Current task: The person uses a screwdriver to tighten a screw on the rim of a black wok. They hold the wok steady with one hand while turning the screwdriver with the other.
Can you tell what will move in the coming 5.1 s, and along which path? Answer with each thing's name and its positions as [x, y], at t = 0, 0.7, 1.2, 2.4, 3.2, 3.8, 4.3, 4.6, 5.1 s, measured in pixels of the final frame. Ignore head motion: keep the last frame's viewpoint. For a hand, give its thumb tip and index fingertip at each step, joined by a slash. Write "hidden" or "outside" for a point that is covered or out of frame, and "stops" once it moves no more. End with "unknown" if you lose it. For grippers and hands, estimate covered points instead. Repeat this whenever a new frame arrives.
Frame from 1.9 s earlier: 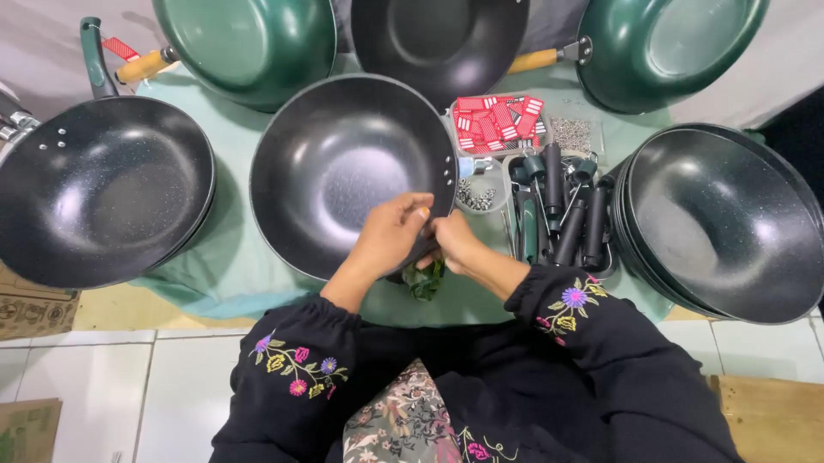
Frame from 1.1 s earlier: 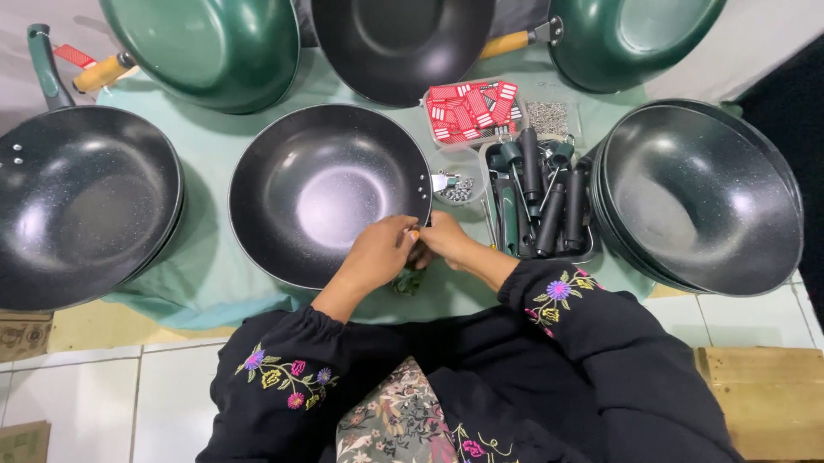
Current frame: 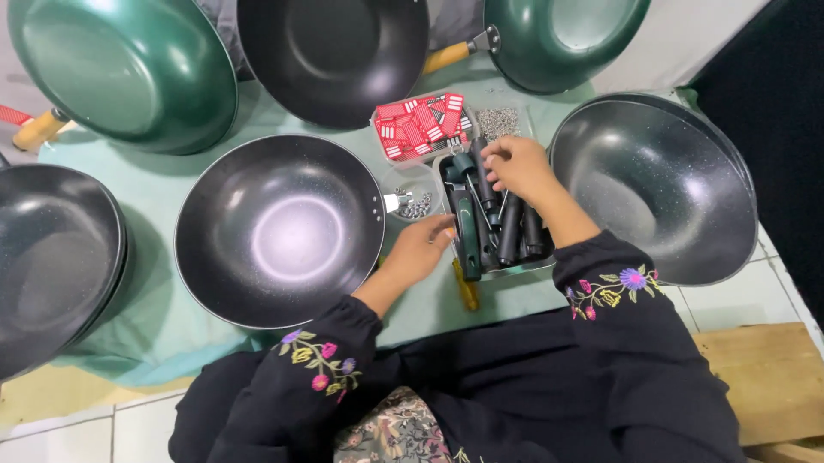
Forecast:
yellow-handled screwdriver: [462, 278] [462, 278] [462, 278] hidden [350, 216] [305, 216] [318, 227] stops
left hand: [450, 232]/[453, 218] [480, 230]/[480, 213] [453, 267]/[443, 250] [437, 279]/[431, 262] [343, 233]/[353, 213] [305, 236]/[307, 217] [307, 248]/[313, 226] stops
right hand: [493, 158]/[486, 154] [483, 193]/[484, 188] [444, 236]/[445, 246] [428, 243]/[434, 249] [420, 201]/[418, 209] [408, 204]/[401, 194] [396, 212]/[390, 207] stops

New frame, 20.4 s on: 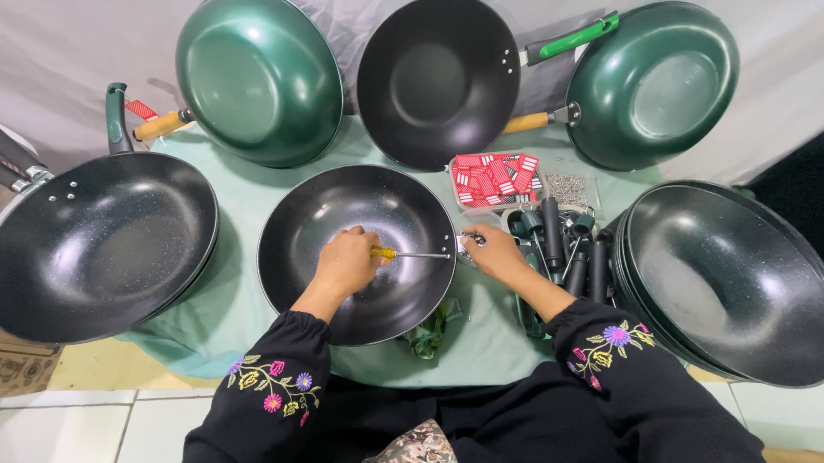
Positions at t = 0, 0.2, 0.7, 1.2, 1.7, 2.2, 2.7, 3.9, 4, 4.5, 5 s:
right hand: [467, 244]/[465, 237] [464, 249]/[470, 238] [465, 252]/[475, 231] [462, 257]/[467, 233] [455, 260]/[456, 234] stops

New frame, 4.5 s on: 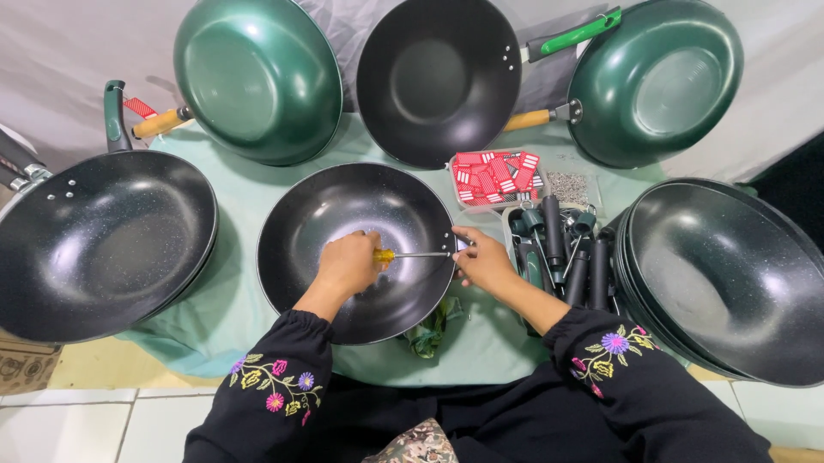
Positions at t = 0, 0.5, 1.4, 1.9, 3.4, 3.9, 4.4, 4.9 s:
right hand: [456, 257]/[455, 231] [456, 256]/[454, 231] [456, 256]/[454, 231] [456, 256]/[455, 231] [444, 267]/[454, 226] [443, 274]/[455, 221] stops

